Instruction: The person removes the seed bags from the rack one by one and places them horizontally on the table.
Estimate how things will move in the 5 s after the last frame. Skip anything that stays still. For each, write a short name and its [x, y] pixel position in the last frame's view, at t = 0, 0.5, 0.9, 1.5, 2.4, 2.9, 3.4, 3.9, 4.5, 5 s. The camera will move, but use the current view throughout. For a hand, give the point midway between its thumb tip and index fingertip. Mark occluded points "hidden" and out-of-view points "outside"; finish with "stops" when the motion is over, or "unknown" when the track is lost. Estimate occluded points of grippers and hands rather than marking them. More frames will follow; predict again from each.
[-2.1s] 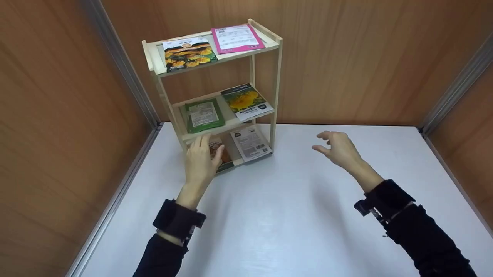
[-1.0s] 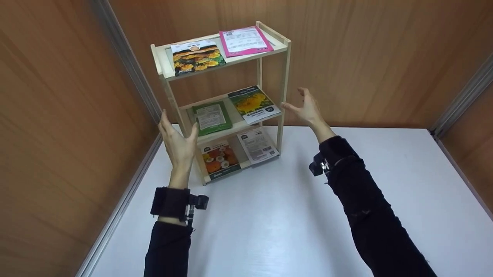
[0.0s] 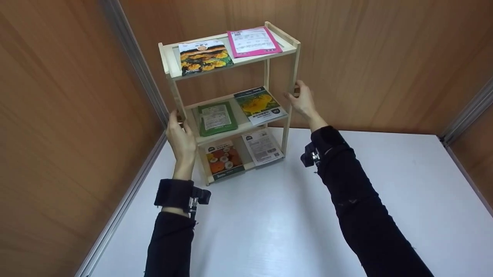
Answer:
three-tier wooden rack: [235, 112] [237, 111] [240, 108] [244, 104] [245, 102] [243, 103] stops
left hand: [179, 114] [179, 114] [179, 115] [178, 115] [178, 115] [179, 115] [179, 115] [181, 116] [197, 126] [195, 97]
right hand: [285, 88] [286, 87] [286, 88] [288, 88] [288, 89] [287, 89] [288, 89] [290, 91] [289, 93] [272, 73]

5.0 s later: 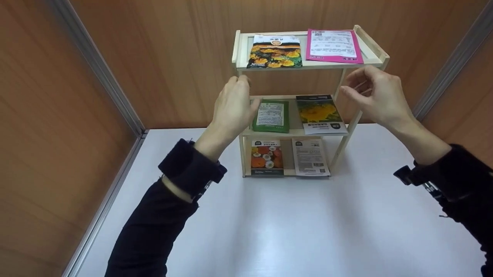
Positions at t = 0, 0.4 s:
left hand: [252, 93] [263, 62]
right hand: [342, 86] [317, 53]

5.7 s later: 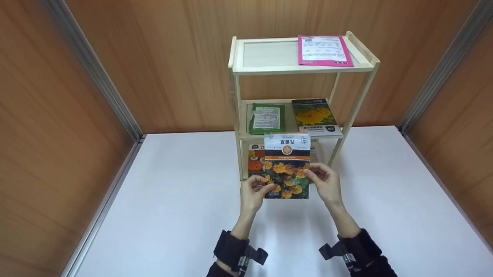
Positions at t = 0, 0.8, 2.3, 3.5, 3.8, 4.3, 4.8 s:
orange marigold seed bag: [287, 166] [286, 185] [288, 189] [281, 184] [277, 183] [277, 185] [287, 199]
left hand: [267, 183] [266, 199] [267, 199] [268, 194] [272, 195] [267, 195] [269, 201]
right hand: [302, 168] [301, 189] [309, 188] [306, 194] [301, 195] [296, 201] [303, 201]

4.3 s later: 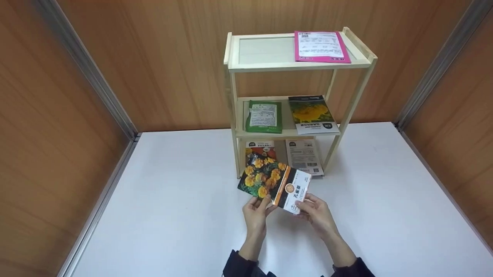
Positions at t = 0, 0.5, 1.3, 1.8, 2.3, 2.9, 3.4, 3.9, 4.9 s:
orange marigold seed bag: [274, 183] [283, 197] [283, 191] [271, 196] [256, 204] [229, 208] [211, 210] [198, 211] [200, 210]
left hand: [265, 193] [266, 199] [259, 196] [247, 202] [234, 211] [208, 216] [190, 217] [178, 218] [176, 219]
right hand: [294, 199] [300, 198] [299, 199] [285, 204] [270, 213] [242, 216] [225, 218] [214, 218] [214, 221]

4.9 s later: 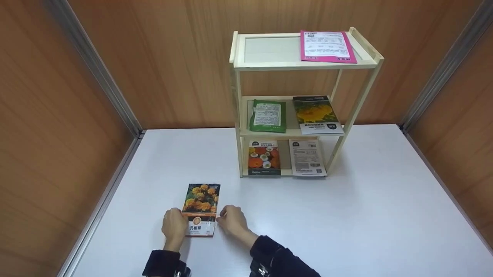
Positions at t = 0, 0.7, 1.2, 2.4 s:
left hand: [178, 216] [225, 197] [261, 178] [307, 43]
right hand: [216, 219] [262, 210] [301, 188] [353, 38]

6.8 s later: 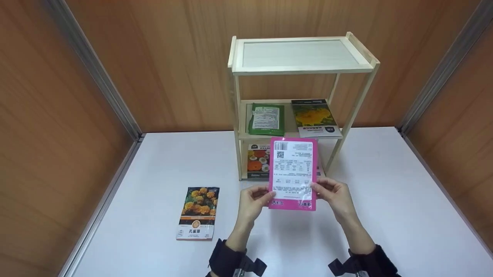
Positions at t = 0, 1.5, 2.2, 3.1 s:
pink aster seed bag: [293, 173] [291, 178] [292, 183] [291, 192]
left hand: [270, 192] [273, 201] [284, 208] [263, 192]
right hand: [308, 184] [288, 190] [294, 195] [300, 200]

